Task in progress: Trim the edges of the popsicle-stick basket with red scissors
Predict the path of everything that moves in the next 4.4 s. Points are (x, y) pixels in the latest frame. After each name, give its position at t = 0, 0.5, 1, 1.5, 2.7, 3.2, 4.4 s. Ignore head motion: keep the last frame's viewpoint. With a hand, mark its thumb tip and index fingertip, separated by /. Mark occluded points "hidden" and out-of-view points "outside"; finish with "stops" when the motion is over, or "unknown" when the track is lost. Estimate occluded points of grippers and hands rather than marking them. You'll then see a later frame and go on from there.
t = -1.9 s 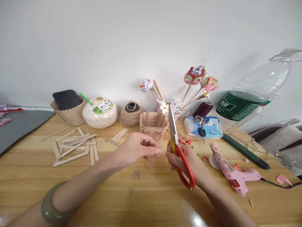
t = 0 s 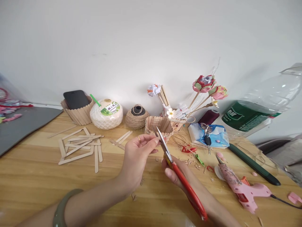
right hand: (163, 168)/(166, 172) (162, 166)/(171, 173) (161, 165)/(173, 173) (161, 166)/(171, 173) (160, 166)/(173, 175) (162, 166)/(172, 174) (159, 167)/(176, 177)

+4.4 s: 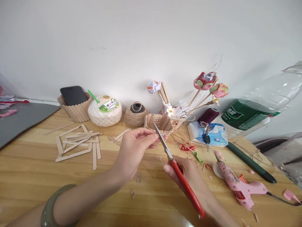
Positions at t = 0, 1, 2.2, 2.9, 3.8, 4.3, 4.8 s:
red and yellow-handled scissors: (172, 160) (182, 150) (179, 149) stops
small popsicle-stick piece: (158, 136) (165, 142) (138, 154) (140, 156) (138, 154) (141, 155) (139, 156)
left hand: (160, 134)/(158, 137) (166, 140)/(167, 140) (139, 152)/(143, 153) (141, 155)/(140, 155) (139, 151)/(138, 152) (142, 153)/(143, 155) (140, 153)/(141, 156)
right hand: (158, 165)/(174, 175) (177, 151)/(177, 166) (173, 151)/(173, 164) (172, 152)/(174, 165) (172, 152)/(171, 164) (171, 152)/(173, 166) (172, 152)/(175, 167)

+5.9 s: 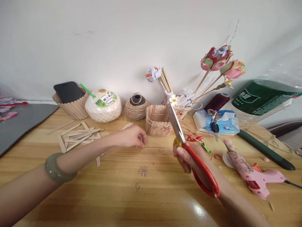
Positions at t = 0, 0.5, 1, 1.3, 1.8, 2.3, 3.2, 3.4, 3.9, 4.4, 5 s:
red and yellow-handled scissors: (183, 143) (183, 143) (183, 143) (183, 143) (182, 143) (184, 142) (184, 143) (184, 143) (184, 143) (199, 137) (204, 139)
small popsicle-stick piece: (160, 149) (160, 149) (160, 149) (160, 149) (160, 149) (160, 149) (160, 149) (160, 149) (160, 149) (160, 149) (168, 154)
left hand: (144, 147)/(146, 146) (142, 148)/(145, 151) (141, 153)/(143, 149) (142, 150)/(143, 149) (142, 149)/(144, 151) (143, 147)/(144, 147) (142, 148)/(144, 151) (142, 149)/(143, 152) (140, 152)/(142, 154) (154, 145)/(158, 148) (160, 155)/(163, 160)
right hand: (176, 147)/(185, 162) (177, 146)/(184, 161) (177, 146)/(184, 160) (175, 146)/(185, 160) (173, 146)/(185, 160) (177, 145)/(186, 160) (174, 145)/(187, 163) (174, 146)/(188, 163) (174, 146)/(187, 163) (189, 139)/(188, 155) (193, 138)/(194, 158)

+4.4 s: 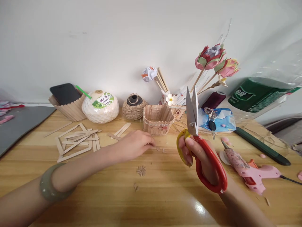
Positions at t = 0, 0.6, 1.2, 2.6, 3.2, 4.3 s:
red and yellow-handled scissors: (194, 136) (199, 136) (187, 144) (170, 139) (194, 142) (176, 139)
small popsicle-stick piece: (158, 149) (166, 153) (143, 133) (99, 134) (111, 136) (149, 128)
left hand: (152, 145)/(156, 148) (158, 154)/(161, 159) (143, 132)/(142, 132) (110, 131)/(111, 131) (120, 130)/(121, 131) (151, 124)/(149, 122)
right hand: (184, 138)/(185, 153) (188, 137)/(190, 156) (175, 150)/(172, 159) (158, 144)/(164, 149) (177, 144)/(179, 157) (160, 142)/(157, 147)

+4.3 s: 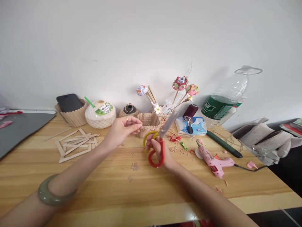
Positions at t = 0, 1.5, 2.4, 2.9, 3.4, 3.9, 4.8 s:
red and yellow-handled scissors: (160, 137) (160, 140) (161, 142) (162, 143) stops
small popsicle-stick piece: (142, 125) (151, 121) (151, 123) stops
left hand: (143, 125)/(142, 125) (151, 119)/(149, 122) (151, 122)/(150, 124) (151, 123)/(151, 125) stops
right hand: (150, 139)/(148, 144) (152, 143)/(155, 149) (152, 145)/(160, 151) (151, 146)/(161, 151) (156, 144)/(161, 152) (152, 147)/(164, 150) (155, 146)/(163, 152)

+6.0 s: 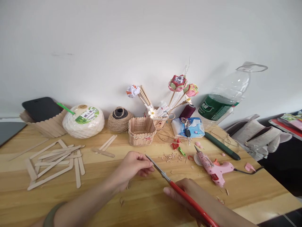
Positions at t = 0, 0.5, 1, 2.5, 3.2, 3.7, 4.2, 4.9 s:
red and yellow-handled scissors: (170, 182) (174, 175) (157, 158) (147, 151) stops
small popsicle-stick piece: (153, 165) (150, 151) (139, 137) (132, 131) stops
left hand: (154, 162)/(153, 168) (150, 151)/(150, 154) (140, 136)/(139, 138) (133, 130)/(133, 133) (133, 131)/(133, 133) (134, 130)/(134, 132) (132, 130)/(133, 132) (132, 130)/(132, 133)
right hand: (161, 185)/(182, 199) (172, 180)/(183, 199) (150, 164)/(156, 174) (139, 160)/(146, 161) (139, 158)/(148, 161) (138, 159)/(150, 162) (136, 159)/(151, 162) (136, 160)/(151, 163)

